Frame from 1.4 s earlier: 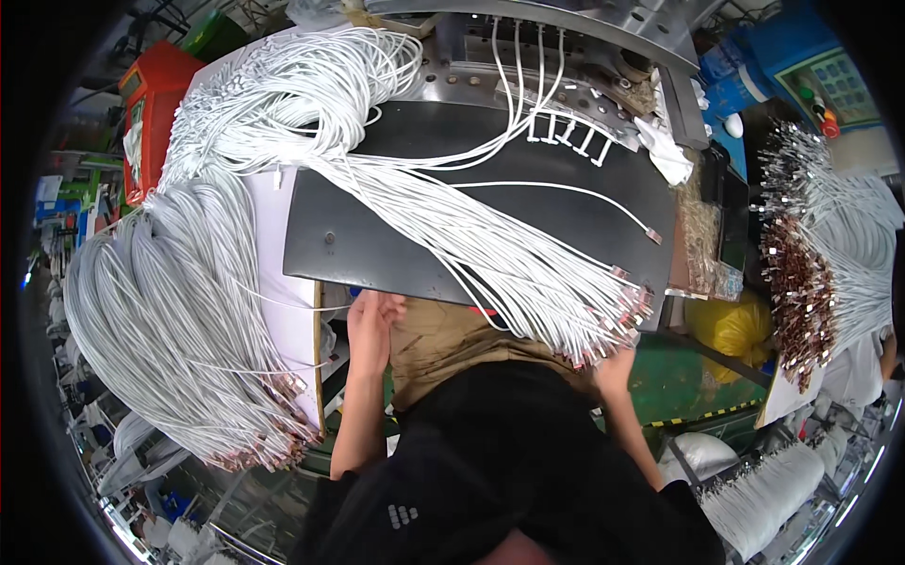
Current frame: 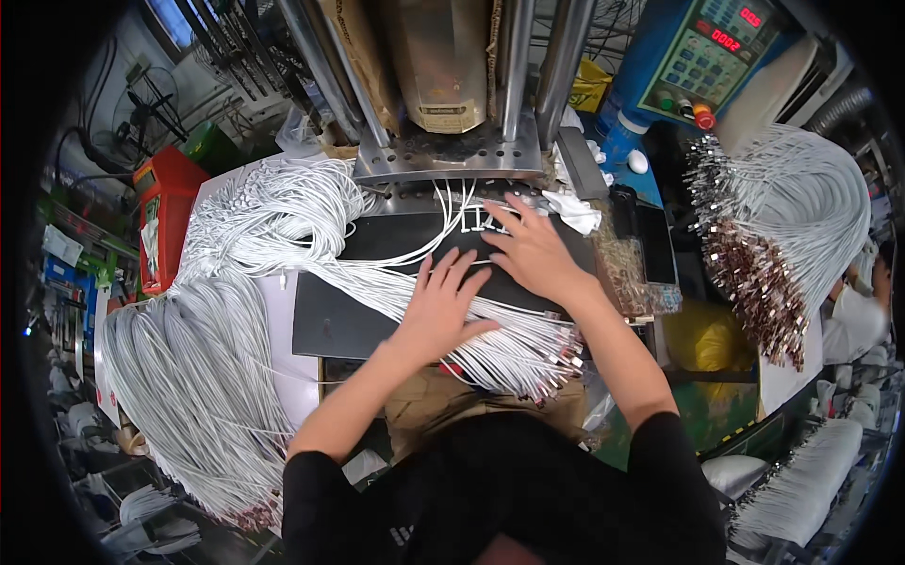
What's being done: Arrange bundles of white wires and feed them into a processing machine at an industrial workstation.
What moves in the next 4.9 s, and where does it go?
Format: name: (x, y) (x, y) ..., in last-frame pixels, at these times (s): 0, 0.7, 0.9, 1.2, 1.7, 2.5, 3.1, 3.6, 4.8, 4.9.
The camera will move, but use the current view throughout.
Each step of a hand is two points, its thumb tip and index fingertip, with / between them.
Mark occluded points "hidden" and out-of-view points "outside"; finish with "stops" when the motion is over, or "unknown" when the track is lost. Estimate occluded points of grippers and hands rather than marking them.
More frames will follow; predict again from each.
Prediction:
metal connector fixture bar: (501, 203) (501, 203) (501, 203) (501, 203) (501, 203) (501, 203) (501, 203) (497, 204) (496, 222) (497, 224)
bundle of white USB cables: (460, 318) (458, 296) (481, 275) (449, 277) (465, 257) (458, 260) (462, 322) stops
small bunch of white cables with bare plugs: hidden hidden hidden hidden hidden hidden (485, 303) (461, 275) (473, 275) (474, 275)
left hand: (489, 322)/(485, 277) (448, 297)/(443, 277) (499, 287)/(497, 265) (397, 264)/(395, 254) (455, 257)/(452, 255) (441, 253)/(438, 246) (500, 307)/(506, 324) (480, 227)/(488, 234) (494, 256)/(491, 261) (497, 255)/(494, 262)
right hand: (498, 249)/(496, 237) (596, 328)/(611, 301) (505, 302)/(501, 253) (510, 273)/(502, 247) (513, 264)/(505, 241) (506, 269)/(499, 257) (506, 251)/(494, 247) (513, 223)/(509, 208) (513, 238)/(505, 227) (509, 244)/(503, 231)

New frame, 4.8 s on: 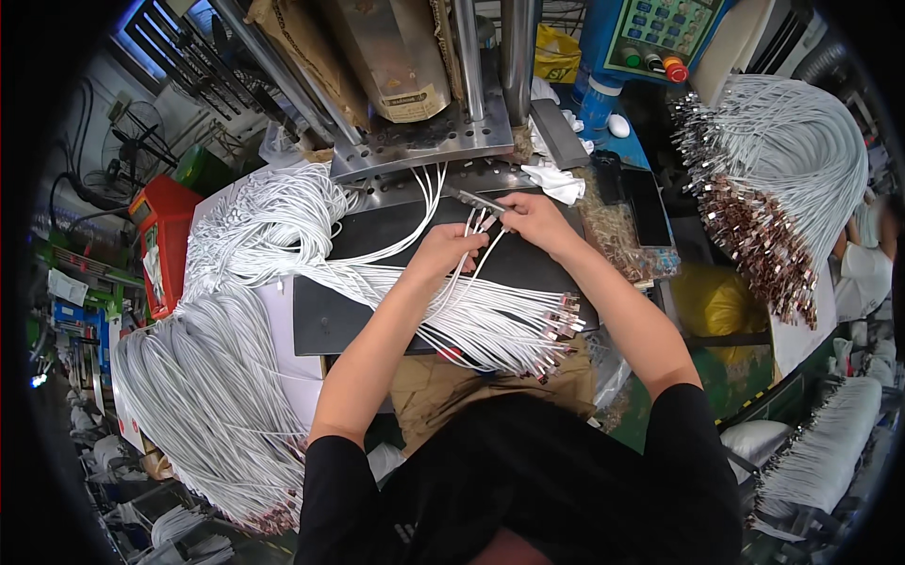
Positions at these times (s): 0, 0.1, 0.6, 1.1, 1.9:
metal connector fixture bar: (485, 203) (486, 205) (488, 209) (485, 211) (485, 227)
small bunch of white cables with bare plugs: (465, 258) (466, 259) (468, 262) (463, 265) (472, 280)
set of four white cables: (430, 206) (430, 206) (430, 206) (430, 206) (411, 195)
left hand: (485, 237)/(483, 244) (488, 236)/(486, 244) (477, 230)/(476, 239) (459, 224)/(464, 238) (433, 195)/(435, 202)
right hand: (503, 218)/(495, 208) (500, 224)/(493, 212) (497, 231)/(499, 217) (497, 230)/(497, 221) (445, 94)/(445, 78)

